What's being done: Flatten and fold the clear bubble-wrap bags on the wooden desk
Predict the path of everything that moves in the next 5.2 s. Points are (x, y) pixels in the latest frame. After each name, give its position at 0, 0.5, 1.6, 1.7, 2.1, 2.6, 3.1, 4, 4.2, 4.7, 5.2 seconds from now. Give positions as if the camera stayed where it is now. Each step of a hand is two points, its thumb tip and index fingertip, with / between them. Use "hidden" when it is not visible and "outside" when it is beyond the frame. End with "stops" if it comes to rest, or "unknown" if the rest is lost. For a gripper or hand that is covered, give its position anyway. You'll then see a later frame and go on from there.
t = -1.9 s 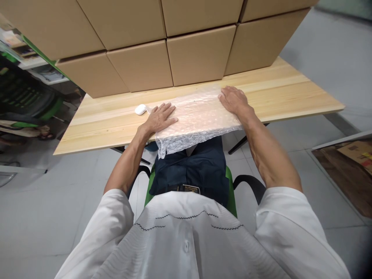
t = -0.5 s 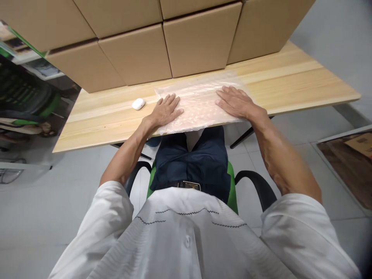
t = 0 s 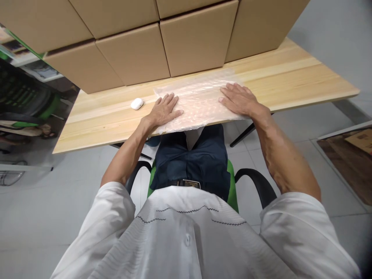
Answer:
clear bubble-wrap bag: (199, 102) (199, 101) (201, 97) (202, 96) (202, 97) (201, 96) (196, 97) (198, 94) stops
left hand: (184, 111)/(180, 97) (181, 109)/(178, 97) (164, 122)/(163, 126) (163, 120)/(160, 126) (160, 117)/(157, 121) (159, 117)/(157, 119) (164, 113)/(156, 100) (193, 127)/(194, 111) (193, 126)/(194, 111) (190, 122)/(187, 108) (210, 134)/(210, 110)
right hand: (218, 99)/(216, 88) (219, 99)/(215, 89) (246, 111)/(237, 111) (248, 107)/(243, 110) (248, 97)/(245, 98) (245, 97)/(244, 96) (244, 97)/(242, 95) (251, 92)/(243, 91) (250, 86)/(245, 85) (248, 89)/(245, 90) (250, 101)/(245, 100)

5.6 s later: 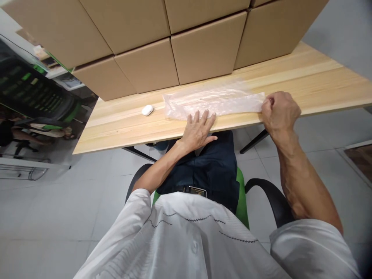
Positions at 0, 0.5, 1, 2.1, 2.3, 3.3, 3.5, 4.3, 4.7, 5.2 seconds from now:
clear bubble-wrap bag: (210, 102) (208, 100) (205, 102) (206, 102) (205, 102) (203, 100) (203, 100) (204, 104) stops
left hand: (214, 137)/(215, 114) (209, 137)/(207, 115) (195, 138)/(190, 117) (190, 137)/(185, 119) (190, 136)/(185, 119) (190, 135)/(185, 118) (190, 135)/(185, 118) (223, 131)/(217, 110) (209, 132)/(201, 112) (196, 136)/(184, 116)
right hand: (266, 104)/(262, 99) (210, 125)/(203, 111) (217, 120)/(213, 109) (213, 117)/(216, 97) (193, 128)/(190, 114) (220, 112)/(220, 102) (226, 110)/(227, 100) (225, 123)/(230, 106) (229, 122)/(235, 107) (231, 122)/(238, 107)

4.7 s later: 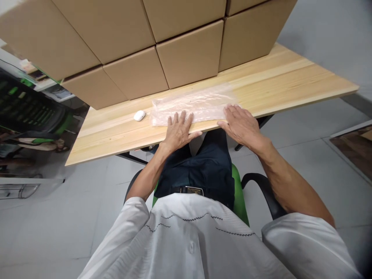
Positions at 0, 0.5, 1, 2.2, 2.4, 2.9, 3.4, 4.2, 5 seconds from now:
clear bubble-wrap bag: (194, 106) (196, 107) (196, 109) (196, 109) (198, 110) (214, 106) (220, 104) (207, 126) (207, 127)
left hand: (201, 133)/(192, 114) (190, 137)/(177, 119) (185, 135)/(176, 120) (186, 136)/(175, 121) (185, 136)/(177, 122) (201, 135)/(198, 119) (198, 115)/(199, 108) (195, 117)/(199, 106) (180, 158)/(177, 132)

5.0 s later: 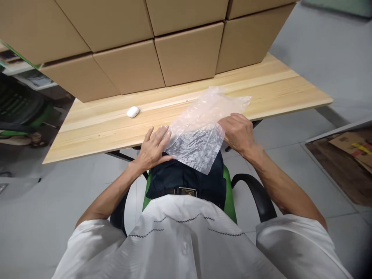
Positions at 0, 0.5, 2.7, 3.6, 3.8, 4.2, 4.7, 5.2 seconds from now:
clear bubble-wrap bag: (202, 128) (192, 123) (191, 113) (190, 111) stops
left hand: (174, 158)/(172, 131) (164, 119)/(162, 119) (156, 126)/(152, 130) (152, 126)/(148, 129) (151, 126)/(149, 128) (152, 126)/(148, 128) (153, 126)/(148, 128) (157, 124)/(151, 110)
right hand: (219, 125)/(217, 130) (233, 92)/(224, 96) unknown

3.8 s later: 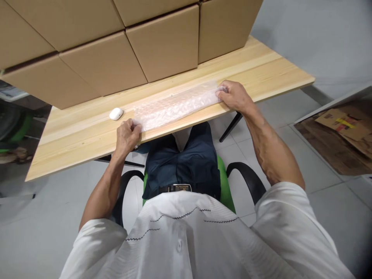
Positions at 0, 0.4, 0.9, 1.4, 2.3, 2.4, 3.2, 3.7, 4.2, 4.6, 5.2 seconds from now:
clear bubble-wrap bag: (176, 106) (176, 107) (176, 106) (176, 105) (180, 103) (180, 103) (183, 103) (182, 103) (183, 103) (179, 103) (184, 103)
left hand: (139, 127)/(137, 129) (139, 127)/(136, 129) (140, 127)/(135, 130) (144, 124)/(136, 110) (172, 124)/(170, 111) (172, 124)/(170, 111) (172, 123)/(168, 111) (173, 123)/(170, 110) stops
right hand: (214, 91)/(213, 94) (214, 92)/(214, 92) (210, 90)/(214, 93) (217, 94)/(216, 94) (214, 88)/(216, 92) (213, 87)/(215, 92) (174, 124)/(167, 107) (189, 116)/(188, 102) (202, 109)/(202, 97) (199, 105)/(202, 89) (185, 115)/(184, 103)

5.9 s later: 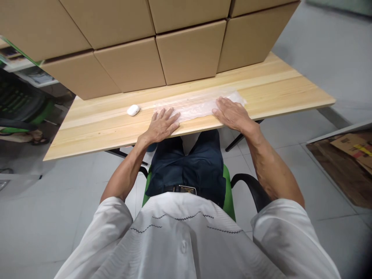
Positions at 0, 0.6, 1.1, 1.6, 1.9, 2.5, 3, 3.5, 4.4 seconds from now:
clear bubble-wrap bag: (196, 107) (194, 106) (193, 106) (193, 107) (196, 102) (195, 99) (191, 106) stops
left hand: (178, 124)/(179, 114) (161, 113)/(164, 106) (165, 116)/(165, 112) (163, 116)/(164, 115) (161, 109)/(164, 108) (158, 113)/(163, 113) (154, 115)/(158, 115) (155, 117)/(158, 118) (182, 124)/(186, 104)
right hand: (213, 110)/(214, 100) (220, 94)/(221, 102) (217, 99)/(219, 101) (223, 102)/(221, 103) (229, 92)/(225, 93) (226, 100)/(220, 99) (221, 100)/(217, 97) (227, 105)/(223, 109) (222, 108)/(222, 110)

